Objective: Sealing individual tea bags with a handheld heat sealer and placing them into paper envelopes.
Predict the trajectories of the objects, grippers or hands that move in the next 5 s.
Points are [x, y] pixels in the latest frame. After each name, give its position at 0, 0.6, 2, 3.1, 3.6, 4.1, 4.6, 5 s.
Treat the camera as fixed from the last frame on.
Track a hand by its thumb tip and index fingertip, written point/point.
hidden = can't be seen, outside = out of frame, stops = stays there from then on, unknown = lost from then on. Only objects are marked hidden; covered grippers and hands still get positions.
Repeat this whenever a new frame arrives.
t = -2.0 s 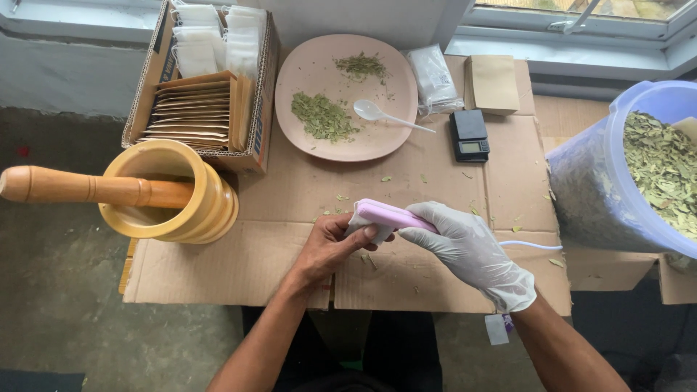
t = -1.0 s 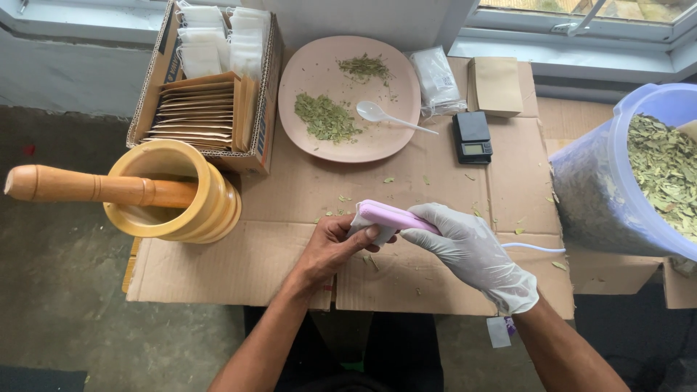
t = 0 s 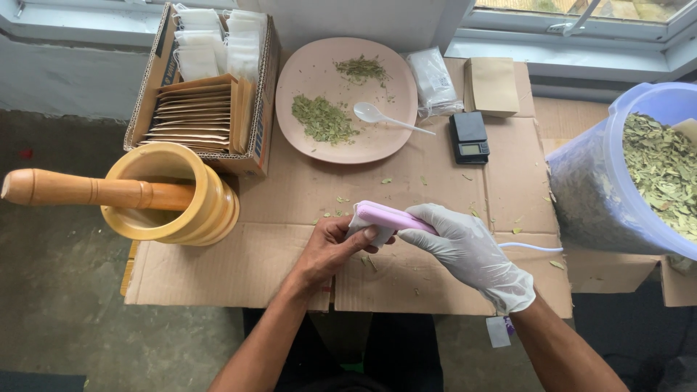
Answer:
pink handheld heat sealer: [407, 221] [409, 221] [430, 198] [441, 199] stops
white filled tea bag: [369, 229] [368, 226] [363, 216] stops
brown paper envelope: [493, 86] [493, 86] [493, 86] [493, 86] [505, 75] [503, 74] [503, 73] [503, 65]
left hand: [380, 230]/[386, 229] [379, 230]/[388, 225] [373, 224]/[379, 217] [370, 225]/[376, 217] [371, 224]/[377, 217] [369, 220]/[376, 211] [365, 223]/[379, 212] [364, 226]/[378, 216]
right hand: [402, 233]/[402, 221] [402, 236]/[403, 211] [419, 219]/[432, 185] [501, 118]/[497, 89] [502, 106]/[502, 108] [500, 106]/[507, 103] [507, 102]/[503, 105] [534, 75]/[526, 77]

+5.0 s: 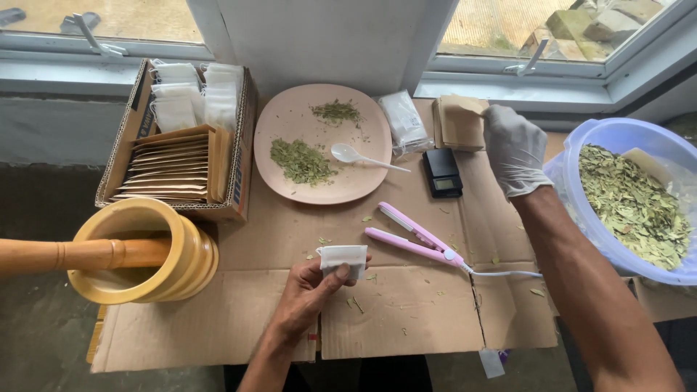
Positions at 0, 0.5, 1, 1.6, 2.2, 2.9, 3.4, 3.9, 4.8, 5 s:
white filled tea bag: [343, 261] [367, 263] [358, 268] [360, 260] [354, 263] [408, 253] [406, 255] hidden hidden hidden
brown paper envelope: [466, 112] [400, 201] [381, 271] [377, 267] [360, 241] [371, 257] [368, 261] [376, 247] [385, 259] [379, 251]
left hand: [347, 272]/[360, 259] [369, 275]/[377, 272] [360, 279]/[363, 283] [362, 272]/[369, 270] [368, 273]/[369, 263] [364, 270]/[356, 226] [367, 269]/[367, 225] [394, 273]/[381, 212] [389, 277]/[390, 229] [391, 272]/[399, 237]
right hand: [495, 116]/[489, 118] [429, 194]/[421, 187] [378, 264]/[387, 254] [394, 221]/[386, 208] [367, 261]/[365, 251] [414, 241]/[392, 237] [396, 272]/[386, 252] [388, 254]/[390, 250] stops

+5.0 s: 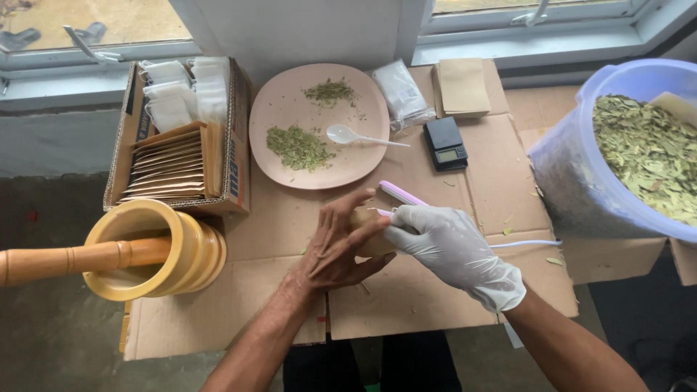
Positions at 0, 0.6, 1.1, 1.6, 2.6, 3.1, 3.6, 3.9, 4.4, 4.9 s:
white filled tea bag: hidden [406, 241] [394, 240] [397, 244] [404, 245] [399, 260] [399, 264] [392, 260] [394, 253] hidden
brown paper envelope: [372, 233] [374, 235] [369, 238] [373, 239] [376, 244] [371, 239] [382, 235] [377, 240] [379, 242] [388, 247]
left hand: [392, 252]/[393, 217] [392, 251]/[382, 219] [389, 249]/[374, 215] [392, 256]/[377, 219] [394, 264]/[379, 206] [383, 247]/[371, 195] [389, 247]/[363, 224] [380, 220]/[366, 228] [370, 217]/[368, 223] [380, 221]/[376, 226]
right hand: [390, 234]/[386, 233] [373, 222]/[375, 225] [366, 228]/[366, 226] [364, 230]/[366, 236] [385, 224]/[377, 230] [389, 243]/[385, 236] [375, 246]/[385, 249] [376, 245]/[385, 247] [379, 231]/[378, 235] [384, 235]/[386, 231]

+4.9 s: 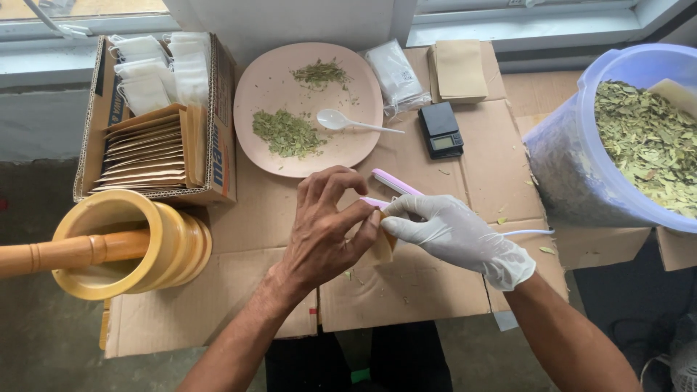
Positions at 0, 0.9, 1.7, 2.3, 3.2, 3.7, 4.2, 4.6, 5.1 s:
white filled tea bag: hidden hidden hidden hidden [400, 211] [392, 192] [369, 203] hidden hidden
brown paper envelope: [381, 240] [378, 235] [381, 234] [379, 227] [368, 223] [365, 221] [354, 213] [351, 213] [343, 217]
left hand: [373, 212]/[369, 217] [363, 251]/[391, 177] [372, 251]/[394, 184] [378, 251]/[389, 198] [368, 251]/[362, 197] [379, 247]/[354, 192] [365, 231]/[339, 188] [363, 224]/[339, 191] [351, 211]/[331, 203]
right hand: [378, 226]/[379, 222] [380, 241]/[377, 202] [416, 234]/[381, 200] [399, 219]/[382, 203] [402, 216]/[391, 177] [390, 206]/[394, 141] [374, 209]/[371, 193] [379, 216]/[364, 203] [362, 242]/[356, 219]

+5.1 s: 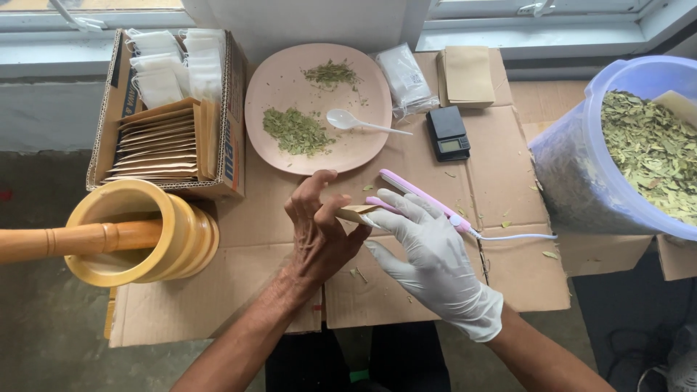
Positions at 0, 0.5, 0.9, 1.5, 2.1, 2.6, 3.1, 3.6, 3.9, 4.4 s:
brown paper envelope: [354, 213] [360, 213] [360, 211] [376, 224] [388, 216] [380, 213] [360, 201] [347, 190] [338, 186] [340, 187]
left hand: [360, 208]/[342, 199] [365, 224]/[358, 195] [367, 232]/[366, 189] [346, 219]/[356, 197] [361, 230]/[374, 218] [358, 217]/[377, 216] [339, 209]/[359, 208] [327, 196]/[349, 197] [319, 202]/[337, 193] [319, 202]/[337, 191]
right hand: [372, 239]/[367, 215] [357, 229]/[351, 210] [353, 223]/[341, 203] [385, 240]/[370, 221] [396, 249]/[370, 220] [384, 235]/[365, 208] [430, 192]/[430, 161] [391, 169]/[399, 138] [408, 148]/[395, 137] [384, 151]/[358, 117]

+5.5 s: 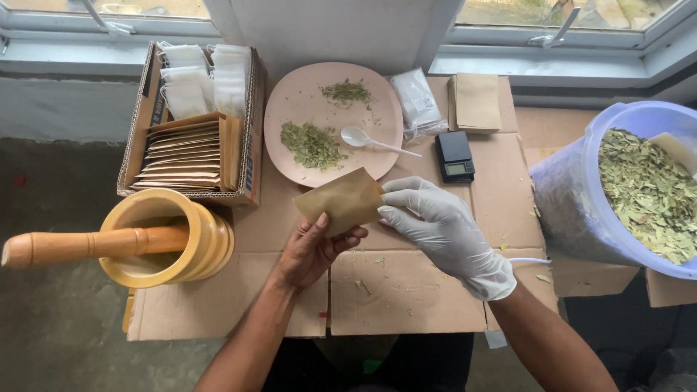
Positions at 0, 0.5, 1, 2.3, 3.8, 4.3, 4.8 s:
pink handheld heat sealer: [388, 222] [388, 222] hidden [412, 223] [393, 252] [413, 211] [411, 219]
brown paper envelope: [341, 203] [337, 204] [359, 228] [333, 225] [370, 266] [375, 254] [375, 252]
left hand: [326, 217]/[343, 208] [321, 218]/[336, 207] [338, 232]/[348, 198] [325, 200]/[324, 193] [374, 230]/[376, 219] [376, 228]/[379, 221] [372, 225]/[376, 211]
right hand: [381, 215]/[371, 205] [366, 211]/[376, 169] [379, 207]/[376, 202] [414, 247]/[425, 205] [395, 228]/[395, 228] [390, 220]/[396, 214] [388, 234]/[395, 219]

